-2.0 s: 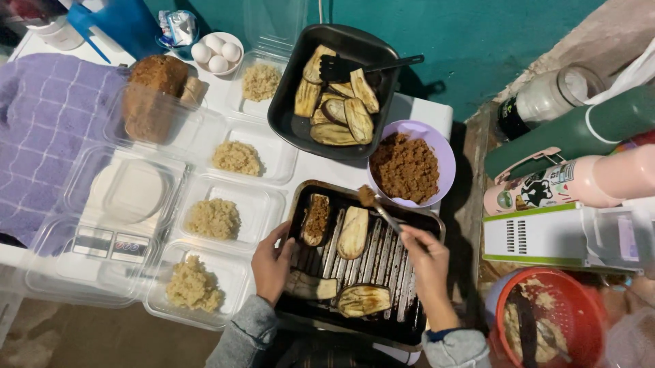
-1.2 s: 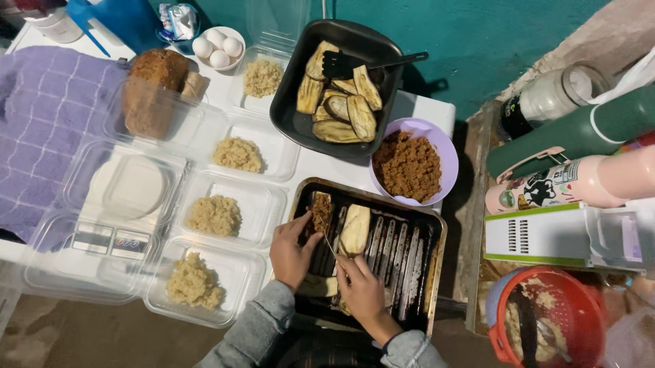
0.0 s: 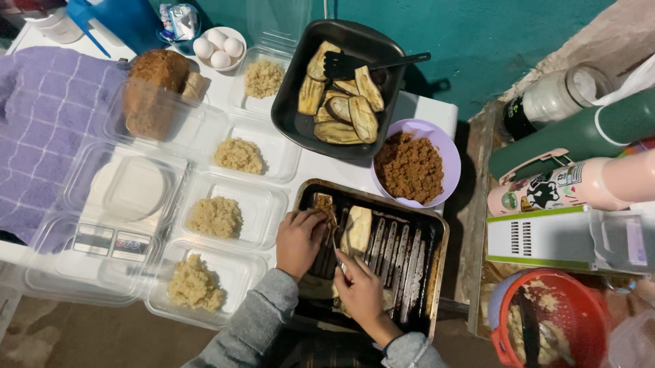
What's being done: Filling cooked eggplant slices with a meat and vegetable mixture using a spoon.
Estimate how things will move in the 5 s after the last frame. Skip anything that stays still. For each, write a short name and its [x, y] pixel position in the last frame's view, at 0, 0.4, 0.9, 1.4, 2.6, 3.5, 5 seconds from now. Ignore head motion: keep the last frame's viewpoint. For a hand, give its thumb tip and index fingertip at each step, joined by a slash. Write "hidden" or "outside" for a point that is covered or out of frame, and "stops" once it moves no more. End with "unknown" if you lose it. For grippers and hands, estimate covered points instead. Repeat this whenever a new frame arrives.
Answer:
metal spoon: [335, 247] [332, 246] [334, 246] [333, 249] [326, 254] [333, 244] [345, 237]
left hand: [323, 225]/[323, 214] [322, 227]/[319, 218] [320, 228]/[317, 216] [318, 230]/[314, 216] [314, 240]/[313, 226] [318, 232]/[311, 210] [321, 224]/[313, 205]
right hand: [337, 270]/[339, 249] [334, 273]/[335, 252] [338, 272]/[338, 251] [337, 276]/[338, 252] [335, 284]/[333, 262] [341, 269]/[339, 248] [348, 257]/[350, 236]

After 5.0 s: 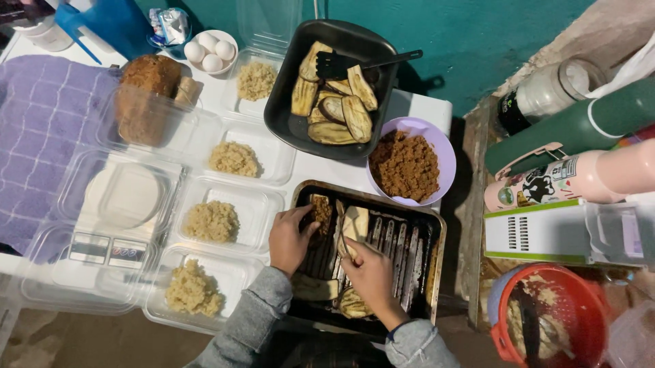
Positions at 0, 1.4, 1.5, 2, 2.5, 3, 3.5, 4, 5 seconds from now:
metal spoon: [343, 236] [344, 241] [338, 241] [333, 227] [335, 260] [331, 260] [379, 217] [432, 196] [434, 210]
left hand: [318, 224]/[310, 205] [315, 226]/[312, 207] [315, 227]/[313, 207] [310, 235]/[304, 215] [305, 242]/[303, 224] [304, 244]/[300, 224] [302, 244]/[296, 224] [296, 258]/[302, 240] [309, 294]/[304, 285]
right hand: [347, 256]/[347, 235] [343, 268]/[340, 247] [346, 266]/[343, 246] [343, 248]/[340, 231] [341, 277]/[336, 255] [336, 275]/[330, 254] [384, 247]/[386, 227] [439, 205]/[444, 200] [367, 306]/[369, 296]

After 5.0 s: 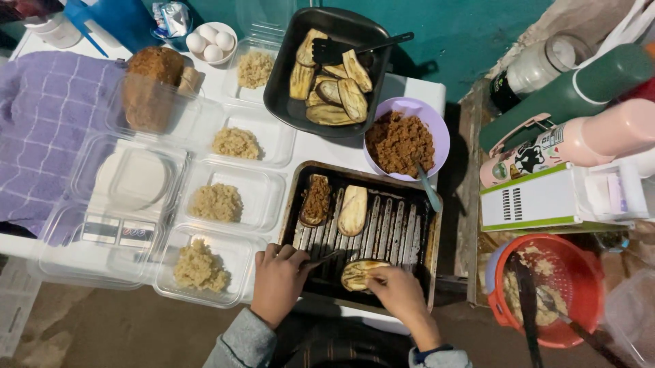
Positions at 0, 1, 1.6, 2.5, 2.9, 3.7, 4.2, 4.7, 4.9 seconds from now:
cooked eggplant slice: [318, 262] [358, 234] [348, 237] [321, 197] [320, 198] [318, 190] stops
left hand: [311, 266]/[306, 259] [332, 244]/[340, 237] [340, 269]/[341, 254] [311, 208]/[304, 203] [309, 211]/[300, 203] [312, 221]/[322, 198] [308, 220]/[321, 199] [310, 219]/[321, 198] [312, 216]/[323, 195]
right hand: [367, 281]/[369, 273] [370, 236]/[364, 233] [350, 246]/[348, 247] [330, 201]/[338, 190] [327, 204]/[334, 187] [335, 219]/[334, 206] [334, 215]/[333, 199] [339, 209]/[332, 196] [348, 200]/[344, 193]

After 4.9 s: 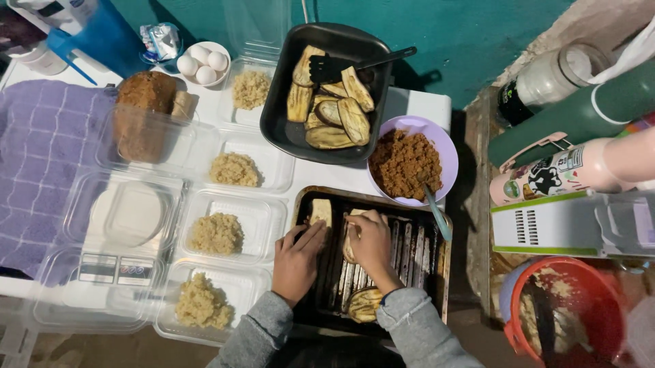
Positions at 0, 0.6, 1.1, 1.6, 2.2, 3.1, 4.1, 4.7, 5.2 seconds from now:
metal spoon: [435, 212] [435, 212] [434, 207] [439, 196] [413, 195] [409, 195] [412, 193] [346, 228] [340, 236]
left hand: [314, 249]/[325, 226] [310, 258]/[321, 235] [317, 256]/[324, 234] [326, 255]/[329, 233] [326, 259]/[326, 239] [314, 260]/[315, 241] [308, 261]/[309, 241] [311, 233]/[308, 215] [323, 223]/[314, 205]
right hand: [351, 226]/[348, 218] [359, 241]/[360, 226] [428, 223]/[443, 199] [453, 208]/[453, 202] [427, 202]/[424, 195] [421, 201]/[421, 193] [428, 203]/[425, 196] [360, 242]/[360, 235] [352, 259]/[353, 248]

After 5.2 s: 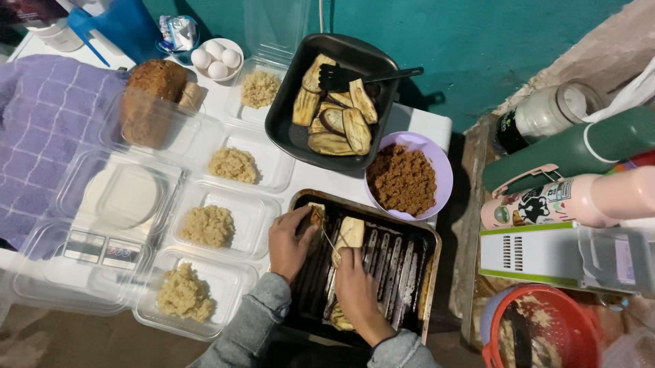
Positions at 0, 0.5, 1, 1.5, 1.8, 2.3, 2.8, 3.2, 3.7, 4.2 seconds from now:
metal spoon: [331, 242] [335, 243] [341, 235] [342, 236] [345, 235] [344, 239] [337, 240] [334, 232] [407, 201] [395, 206]
left hand: [315, 227]/[308, 208] [320, 227]/[311, 207] [317, 226]/[313, 209] [315, 224]/[308, 200] [311, 224]/[307, 199] [313, 224]/[309, 202] [311, 220]/[304, 206] [308, 222]/[304, 208] [298, 227]/[290, 211] [294, 233]/[286, 219]
right hand: [340, 266]/[343, 254] [348, 259]/[349, 251] [354, 253]/[355, 241] [354, 256]/[352, 240] [355, 257]/[354, 240] [353, 264]/[352, 247] [352, 260]/[346, 244] [351, 257]/[344, 236] [417, 216]/[413, 203] [404, 211]/[400, 203]

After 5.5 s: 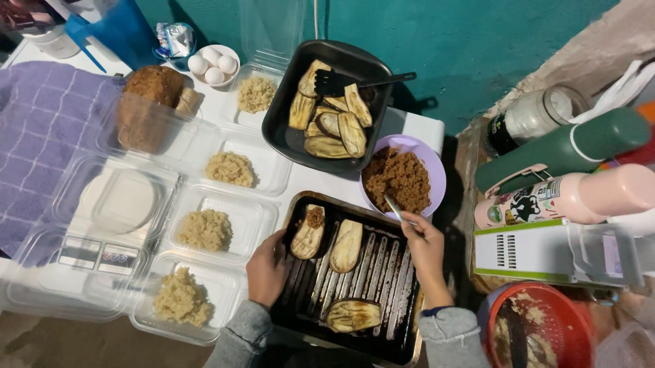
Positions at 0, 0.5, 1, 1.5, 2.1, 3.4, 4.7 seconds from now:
metal spoon: [396, 211] [350, 251] [320, 269] [320, 277] [319, 272] [325, 270] [322, 253]
left hand: [281, 245]/[282, 230] [286, 249]/[280, 233] [307, 258]/[297, 230] [309, 256]/[308, 232] [310, 253]/[313, 235] [305, 251]/[301, 231] [304, 243]/[300, 225]
right hand: [404, 222]/[403, 213] [358, 273]/[358, 259] [330, 291]/[327, 275] [323, 297]/[324, 280] [323, 297]/[324, 280] [333, 297]/[332, 282] [340, 288]/[333, 265]

